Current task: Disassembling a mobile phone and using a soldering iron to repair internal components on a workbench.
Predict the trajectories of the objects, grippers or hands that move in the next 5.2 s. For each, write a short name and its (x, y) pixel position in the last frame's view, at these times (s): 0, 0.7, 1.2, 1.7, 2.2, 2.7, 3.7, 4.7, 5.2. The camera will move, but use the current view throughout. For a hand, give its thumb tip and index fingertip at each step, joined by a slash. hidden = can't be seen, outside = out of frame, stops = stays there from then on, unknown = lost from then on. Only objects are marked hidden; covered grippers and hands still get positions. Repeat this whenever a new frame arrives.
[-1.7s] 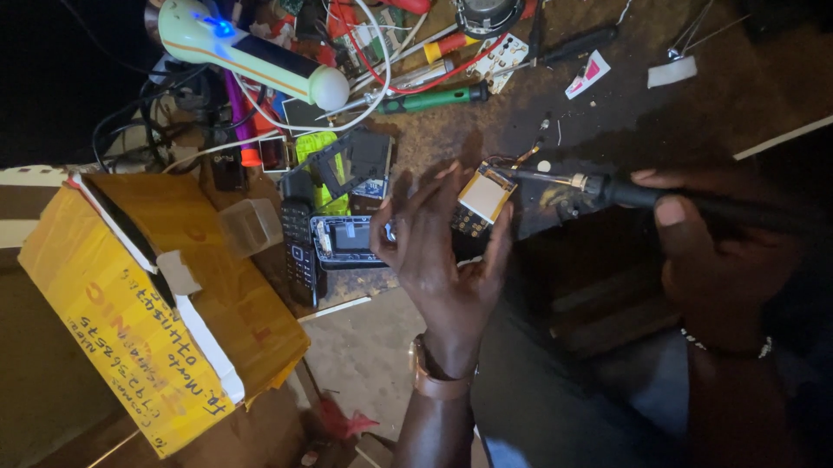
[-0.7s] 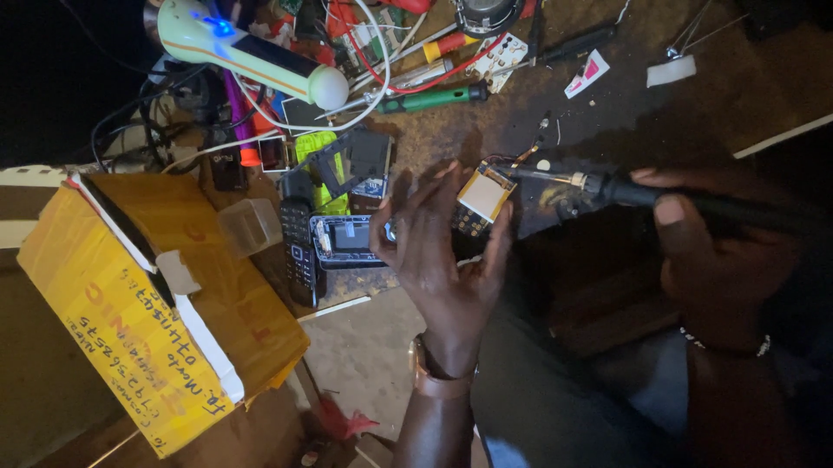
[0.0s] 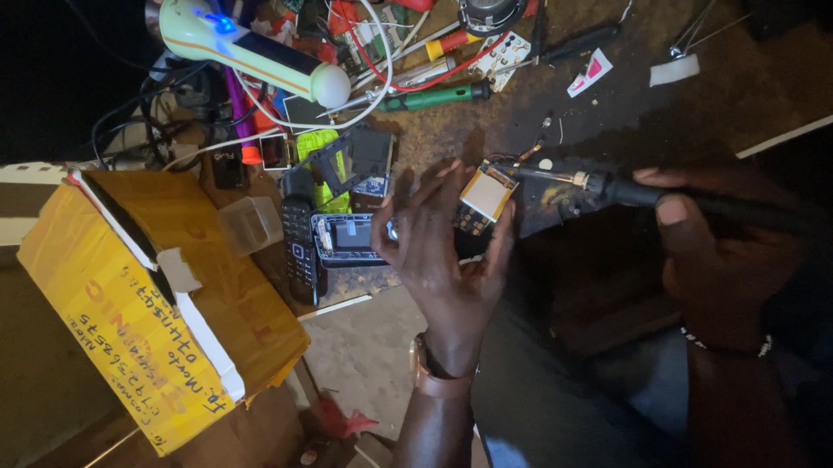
black soldering iron: (639, 194) (644, 195) (641, 198) (640, 199) (645, 200) (648, 202) (656, 203) (665, 205) (665, 205)
right hand: (667, 191)/(657, 185) (670, 196)/(657, 189) (669, 199)/(656, 194) (668, 197)/(651, 190) (674, 201)/(655, 197) (676, 200)/(662, 192) (689, 205)/(671, 195) (702, 210)/(692, 193) (703, 213)/(681, 194)

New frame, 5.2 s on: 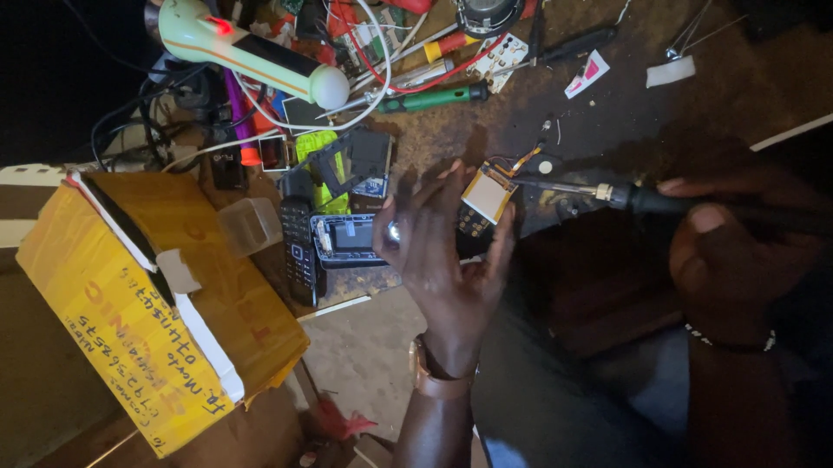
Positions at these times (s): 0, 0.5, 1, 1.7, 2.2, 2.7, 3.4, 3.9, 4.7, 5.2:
black soldering iron: (662, 204) (660, 201) (656, 201) (666, 197) outside outside (684, 187) (660, 202) (646, 206) (644, 204)
green-handled screwdriver: (427, 99) (427, 99) (427, 99) (427, 99) hidden hidden (412, 259) (434, 247) (438, 241) (438, 239)
left hand: (508, 205)/(462, 171) (506, 205)/(461, 172) (509, 204)/(458, 170) (504, 205)/(465, 172) (466, 134)/(470, 88) (493, 117)/(488, 110) (433, 244)/(428, 231) (457, 236)/(445, 222) (461, 232)/(446, 220) (461, 230)/(444, 219)
right hand: (700, 212)/(678, 193) (692, 202)/(673, 192) (685, 201)/(672, 192) (684, 204)/(679, 193) outside outside (731, 188)/(726, 170) (694, 219)/(687, 194) (677, 207)/(663, 199) (674, 203)/(656, 193)

